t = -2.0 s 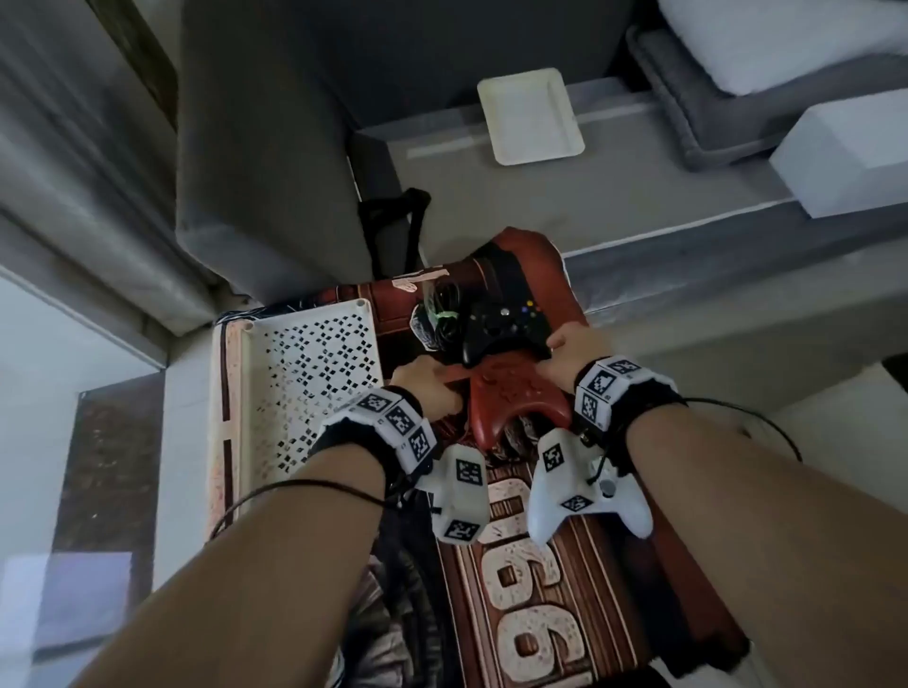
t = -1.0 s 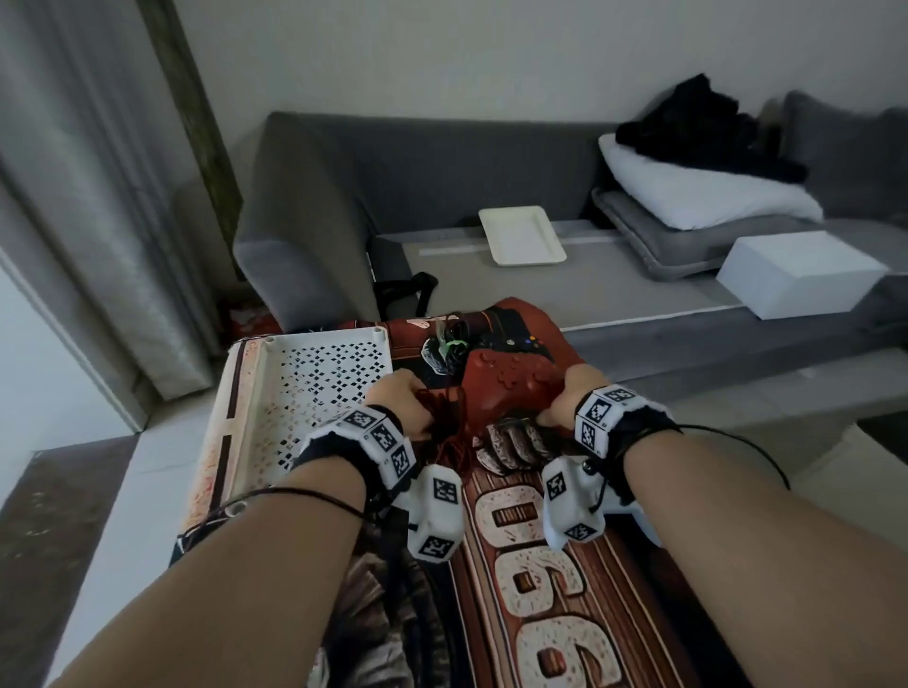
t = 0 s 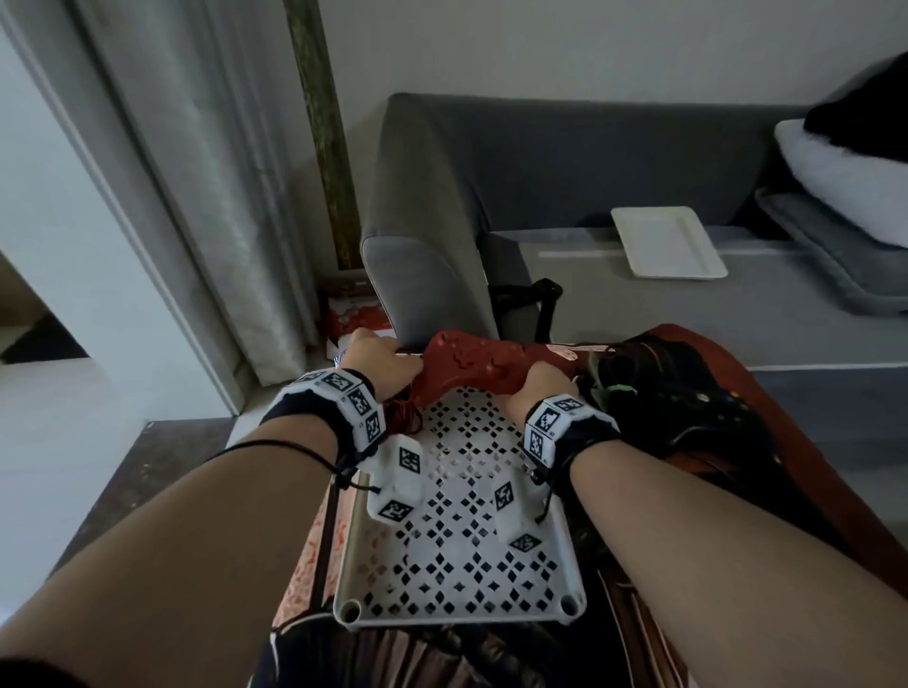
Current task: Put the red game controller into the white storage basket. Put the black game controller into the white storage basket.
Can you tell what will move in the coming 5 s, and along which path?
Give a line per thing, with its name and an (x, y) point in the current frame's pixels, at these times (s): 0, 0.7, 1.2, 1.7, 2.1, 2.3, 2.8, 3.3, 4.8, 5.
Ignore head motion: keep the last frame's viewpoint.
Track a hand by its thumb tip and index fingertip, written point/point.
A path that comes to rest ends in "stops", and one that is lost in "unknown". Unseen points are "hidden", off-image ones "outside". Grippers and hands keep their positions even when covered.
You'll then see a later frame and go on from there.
red game controller with cable: (472, 362) (468, 363) (470, 373) (497, 377) (474, 379) stops
black game controller with cable: (702, 416) (702, 416) (702, 416) (702, 416) (702, 416) (691, 413) (698, 423) (676, 420) (474, 434) (474, 433)
left hand: (426, 360)/(412, 376) (425, 415)/(421, 346) (408, 407)/(426, 350) (513, 387)/(483, 326) (685, 442)/(613, 390) (698, 451)/(613, 401) (648, 432)/(630, 401) (624, 432)/(600, 396) (424, 489)/(402, 423) (426, 490)/(403, 422)
right hand: (516, 402)/(522, 391) (503, 398)/(525, 338) (491, 401)/(516, 372) (557, 388)/(580, 361) (741, 428)/(762, 391) (744, 442)/(760, 425) (737, 458)/(753, 456) (728, 467)/(746, 459) (493, 482)/(540, 453) (495, 485)/(545, 454)

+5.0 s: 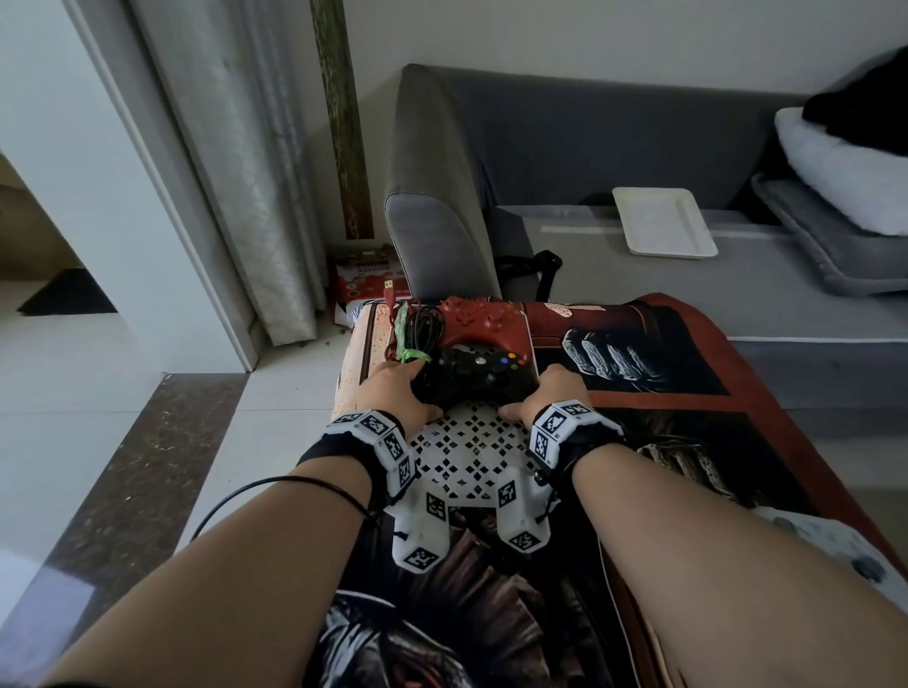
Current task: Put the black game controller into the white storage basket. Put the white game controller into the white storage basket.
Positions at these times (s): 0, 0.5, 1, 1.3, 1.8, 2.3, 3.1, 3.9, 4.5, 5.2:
white game controller: (830, 546) (830, 546) (830, 546) (830, 546) (836, 566) (815, 541) (539, 436) (486, 429) (470, 434) (473, 436)
left hand: (439, 411)/(419, 357) (495, 405)/(462, 381) (706, 464)/(639, 426) (786, 514)/(753, 539) (816, 603)/(784, 599) (766, 554)/(752, 563) (512, 468)/(479, 462) (463, 461)/(440, 449) (439, 471)/(421, 447) (441, 470)/(416, 452)
right hand: (497, 409)/(540, 388) (553, 403)/(601, 390) (786, 453)/(817, 462) (902, 522)/outside outside/(902, 602) (898, 534)/(887, 574) (569, 479)/(607, 469) (516, 467)/(542, 464) (502, 476)/(532, 478) (505, 484)/(524, 470)

